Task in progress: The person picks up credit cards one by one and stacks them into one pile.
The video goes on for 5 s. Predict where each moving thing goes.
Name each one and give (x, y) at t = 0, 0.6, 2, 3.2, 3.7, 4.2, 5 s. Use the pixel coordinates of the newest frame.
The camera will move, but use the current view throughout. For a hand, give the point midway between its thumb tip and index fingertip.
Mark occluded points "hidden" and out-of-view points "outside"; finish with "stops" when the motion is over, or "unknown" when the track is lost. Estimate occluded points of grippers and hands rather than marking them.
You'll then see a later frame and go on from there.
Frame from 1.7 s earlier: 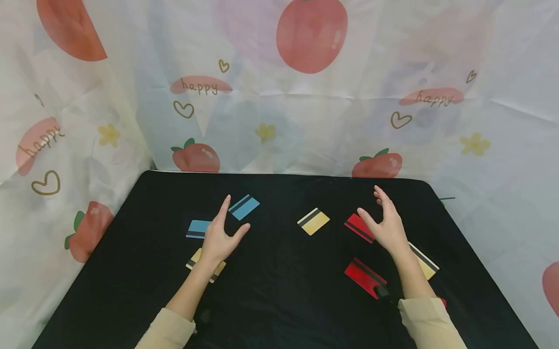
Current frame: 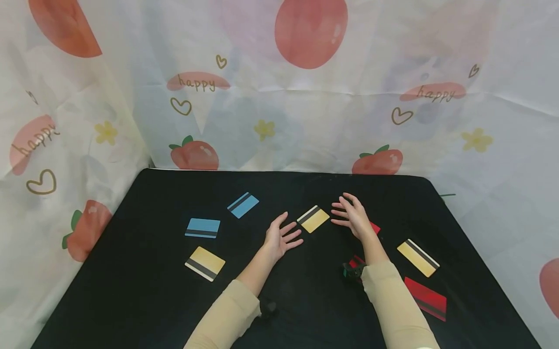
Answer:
gold credit card: (313, 219) (310, 217) (312, 219) (307, 220) (303, 221) (299, 224) (297, 232)
left hand: (294, 213) (298, 214) (296, 215) (301, 217) (299, 218) (295, 220) (293, 228)
right hand: (352, 194) (344, 197) (334, 209) (330, 212) (327, 214) (325, 219) (323, 229)

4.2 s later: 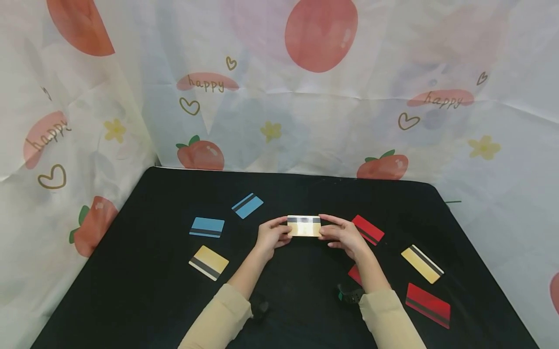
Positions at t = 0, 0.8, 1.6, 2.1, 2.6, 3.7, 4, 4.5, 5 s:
gold credit card: (304, 226) (301, 234) (300, 245) (300, 247) stops
left hand: (300, 222) (297, 230) (295, 240) stops
right hand: (329, 221) (327, 232) (325, 242) (325, 244) stops

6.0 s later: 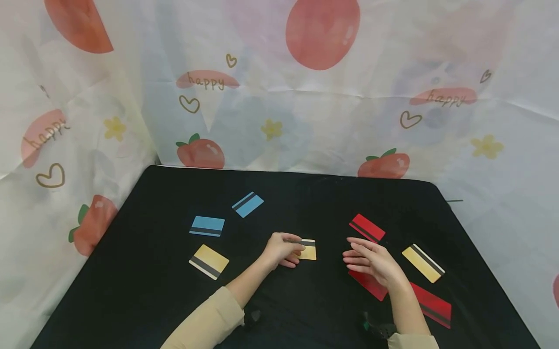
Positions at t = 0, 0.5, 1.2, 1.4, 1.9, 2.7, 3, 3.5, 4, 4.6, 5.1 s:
red credit card: (369, 281) (369, 281) (369, 281) (369, 281) (369, 281) (372, 278) (372, 279) (372, 276) (366, 268) (344, 250) (327, 242)
left hand: (313, 244) (338, 245) (358, 252) (361, 252) (365, 254) (364, 258) (365, 266) (366, 263) (360, 255) (338, 241) (321, 235)
right hand: (359, 241) (386, 253) (417, 278) (417, 280) (414, 278) (412, 278) (410, 277) (410, 275) (396, 267) (367, 250) (350, 242)

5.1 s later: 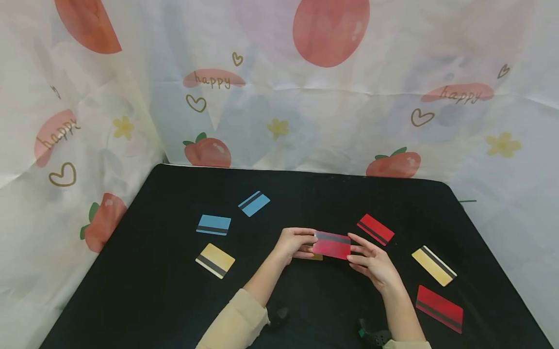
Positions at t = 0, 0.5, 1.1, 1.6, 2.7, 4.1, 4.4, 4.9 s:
red credit card: (332, 245) (315, 244) (308, 245) (306, 246) stops
left hand: (327, 236) (310, 236) (303, 237) (302, 238) (302, 240) (302, 240) (302, 240) (307, 237)
right hand: (357, 243) (341, 242) (334, 241) (331, 242) (330, 244) (331, 245) (332, 243) (351, 241)

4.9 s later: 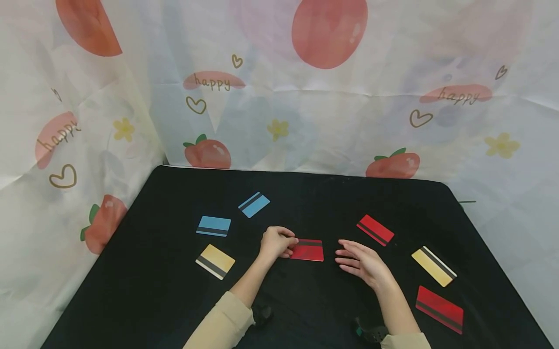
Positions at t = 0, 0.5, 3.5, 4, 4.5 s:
red credit card: (439, 309) (439, 309) (438, 308) (435, 309) (424, 299)
left hand: (307, 238) (339, 252) (430, 300) (426, 300) (415, 288)
right hand: (351, 242) (403, 255) unknown

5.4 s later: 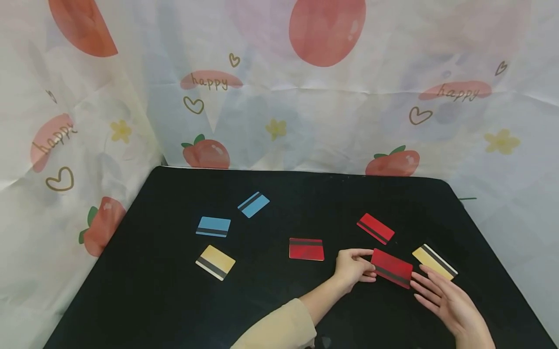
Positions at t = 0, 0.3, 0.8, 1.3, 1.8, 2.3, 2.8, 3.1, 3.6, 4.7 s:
red credit card: (391, 269) (379, 258) (354, 247) (335, 243) (320, 241) (310, 243) (307, 246) stops
left hand: (385, 260) (372, 250) (349, 241) (329, 236) (315, 235) (306, 238) (302, 241) stops
right hand: (434, 267) (418, 254) (388, 244) (363, 239) (347, 239) (336, 242) (334, 244) stops

